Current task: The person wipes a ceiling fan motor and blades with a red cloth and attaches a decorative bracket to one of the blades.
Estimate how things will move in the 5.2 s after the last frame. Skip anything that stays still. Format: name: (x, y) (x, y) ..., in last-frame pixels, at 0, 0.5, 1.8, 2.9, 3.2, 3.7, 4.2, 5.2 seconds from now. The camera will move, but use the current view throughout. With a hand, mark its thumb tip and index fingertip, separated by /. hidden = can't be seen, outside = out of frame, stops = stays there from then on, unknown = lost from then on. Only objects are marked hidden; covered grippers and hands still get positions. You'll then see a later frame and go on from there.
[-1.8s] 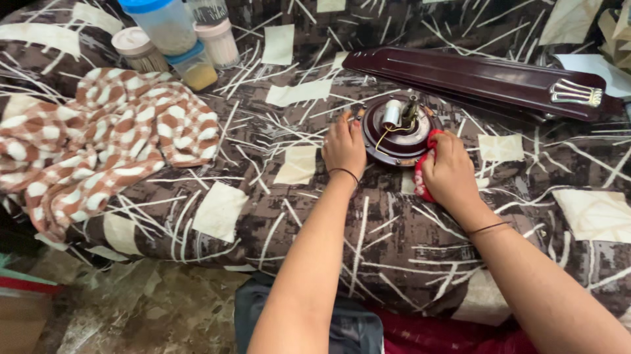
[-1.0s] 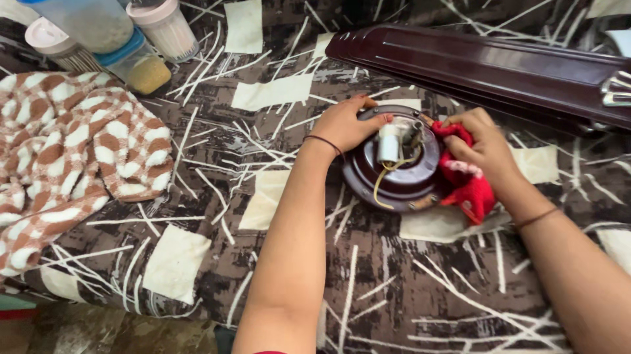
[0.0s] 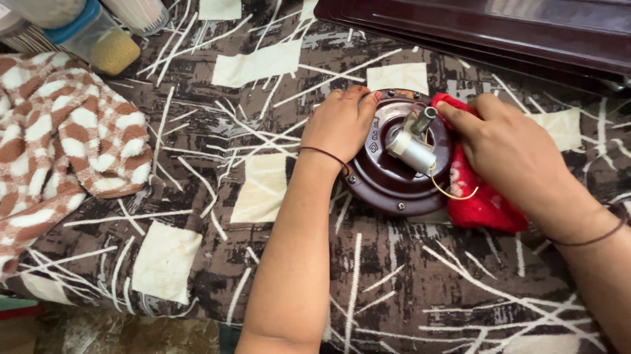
red patterned cloth: (473, 187) (478, 202) (496, 208) (480, 199) (476, 216) (473, 209) (472, 208) (493, 173)
left hand: (374, 95)/(365, 94) (378, 99)/(373, 97) (374, 98)/(371, 100) (375, 102)/(371, 106) (374, 102)/(370, 102) (376, 105)/(375, 108) (375, 102)/(373, 103) (378, 99)/(374, 103)
right hand: (465, 134)/(442, 105) (493, 157)/(450, 115) (468, 205)/(466, 145) (471, 146)/(447, 120) (495, 199)/(464, 147) (480, 175)/(454, 125) (489, 183)/(471, 131) (481, 195)/(475, 157)

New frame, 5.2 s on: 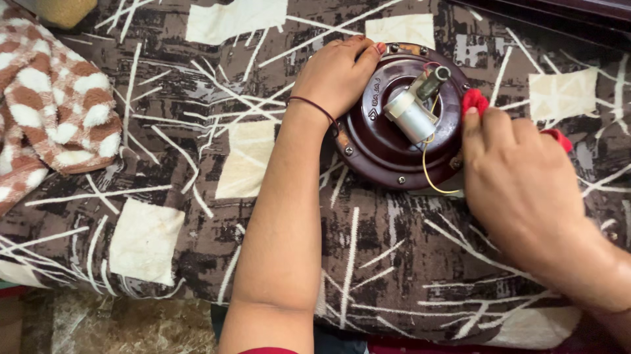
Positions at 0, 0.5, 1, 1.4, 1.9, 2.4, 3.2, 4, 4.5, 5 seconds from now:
round maroon ceiling fan motor: (402, 118) (403, 121) (402, 121) (361, 106) (176, 113) (191, 117) stops
red patterned cloth: (503, 128) (491, 164) (494, 156) (449, 148) (332, 100) (439, 32) (473, 28) (474, 32) (489, 30) (483, 46)
left hand: (376, 46)/(370, 53) (374, 49)/(369, 54) (364, 47)/(352, 65) (319, 19)/(297, 5) (239, 9)/outside (385, 56)/(381, 22) (397, 78)/(391, 43) (387, 66)/(384, 38) (365, 32)/(362, 20) (285, 3)/outside
right hand: (489, 153)/(484, 111) (485, 115)/(466, 78) (487, 129)/(491, 104) (413, 89)/(418, 66) (234, 93)/(234, 72) outside outside outside outside outside

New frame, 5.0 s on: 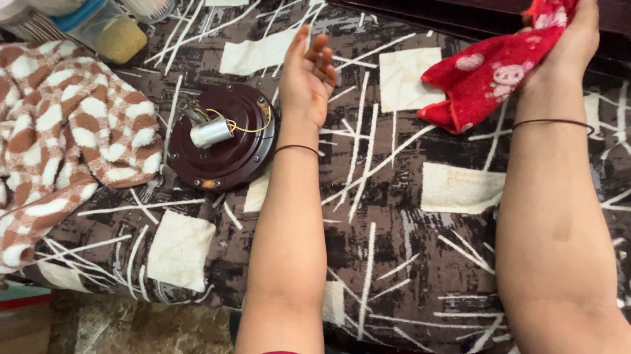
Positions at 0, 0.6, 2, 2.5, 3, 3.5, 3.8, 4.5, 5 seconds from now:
red patterned cloth: (493, 74) (492, 80) (427, 124) (419, 183) (538, 219) (433, 156) (458, 163) (479, 163) (483, 167)
maroon fan blade with silver ornament: (503, 4) (501, 7) (397, 51) (404, 100) (372, 121) (360, 128) (354, 132) (358, 136) (379, 142)
left hand: (309, 39)/(319, 30) (261, 64)/(264, 60) (355, 44)/(331, 2) (364, 72)/(350, 81) (368, 84)/(344, 87) (363, 91)/(360, 72) (375, 101)/(370, 78) (379, 99)/(373, 76) (379, 96)/(375, 78)
right hand: outside (563, 2)/(555, 11) (460, 78)/(448, 87) (431, 136)/(427, 170) (547, 137)/(530, 141) (388, 125)/(386, 99) (427, 108)/(430, 87) (472, 90)/(478, 81) (467, 90)/(485, 79)

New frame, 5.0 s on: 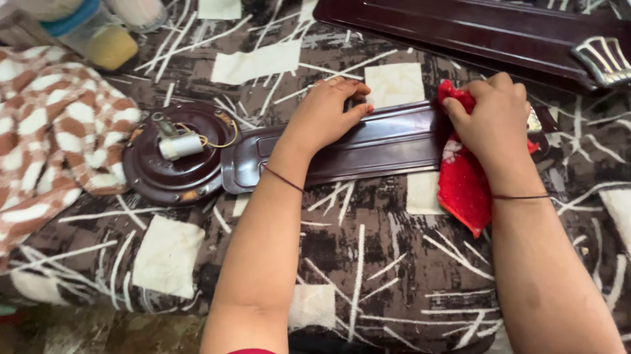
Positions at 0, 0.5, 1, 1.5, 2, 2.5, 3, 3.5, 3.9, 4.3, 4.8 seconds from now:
red patterned cloth: (463, 172) (448, 174) (448, 174) (487, 167) (498, 168) (508, 162) (521, 159) (507, 156) (509, 179) (531, 177) (531, 189)
left hand: (370, 105)/(366, 89) (386, 101)/(371, 90) (414, 80)/(398, 88) (430, 111)/(401, 83) (431, 113)/(408, 89) (426, 116)/(407, 89) (425, 121)/(408, 94) (418, 109)/(405, 98) (430, 137)/(412, 130) (415, 179)/(405, 163) (420, 217)/(402, 211)
right hand: (447, 102)/(463, 93) (405, 116)/(407, 114) (412, 119)/(413, 106) (475, 107)/(491, 96) (514, 125)/(506, 93) (532, 115)/(530, 94) (549, 114)/(539, 91) (418, 127)/(423, 114) (423, 149)/(429, 151) (437, 188)/(442, 174) (440, 198)/(447, 188)

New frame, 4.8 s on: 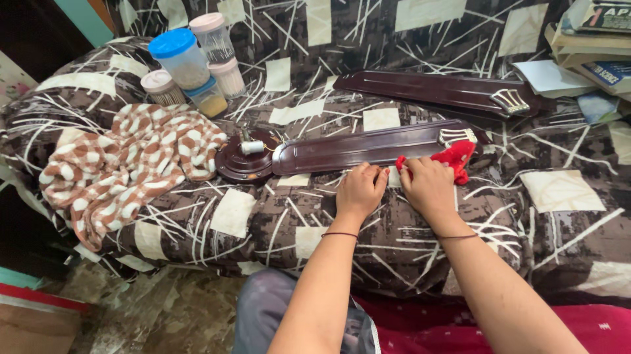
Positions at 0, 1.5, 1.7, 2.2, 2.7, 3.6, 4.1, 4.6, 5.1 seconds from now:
red patterned cloth: (453, 160) (433, 153) (433, 157) (428, 150) (451, 156) (434, 154) (439, 135) stops
maroon fan blade with silver ornament: (373, 148) (373, 148) (373, 148) (374, 151) (349, 161) (321, 170) stops
left hand: (387, 170)/(380, 175) (381, 141)/(378, 149) (384, 108)/(381, 113) (396, 122)/(385, 113) (370, 121)/(360, 123) (375, 117)/(362, 116) (371, 121)/(364, 120) (363, 117)/(364, 121) (361, 120)/(366, 118)
right hand: (403, 170)/(408, 165) (393, 166)/(404, 167) (410, 112)/(420, 115) (405, 111)/(413, 108) (441, 113)/(450, 111) (410, 118)/(416, 114) (393, 118)/(387, 117) stops

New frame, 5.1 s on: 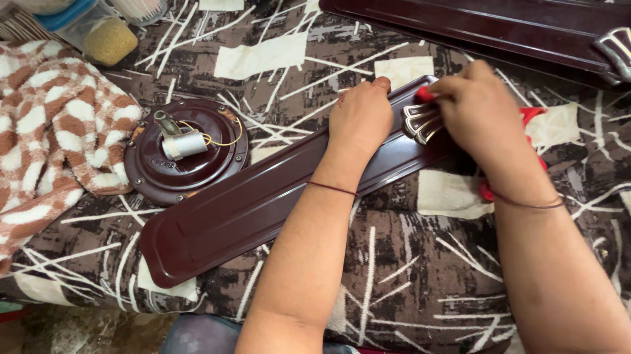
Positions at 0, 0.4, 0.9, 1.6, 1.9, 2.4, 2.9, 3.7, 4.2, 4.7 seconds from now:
red patterned cloth: (523, 138) (511, 137) (508, 142) (525, 140) (524, 150) (524, 138) (493, 168) (493, 168) (492, 167) (521, 141)
left hand: (376, 97)/(383, 91) (379, 100)/(383, 94) (383, 96)/(383, 95) (399, 84)/(388, 96) (403, 110)/(391, 93) stops
right hand: (435, 97)/(427, 89) (414, 122)/(401, 115) (414, 109)/(401, 101) (436, 101)/(422, 93) (450, 95)/(438, 91) (439, 111)/(421, 105) (465, 98)/(447, 89) (473, 94)/(449, 88) (463, 99)/(438, 94) (438, 110)/(418, 105)

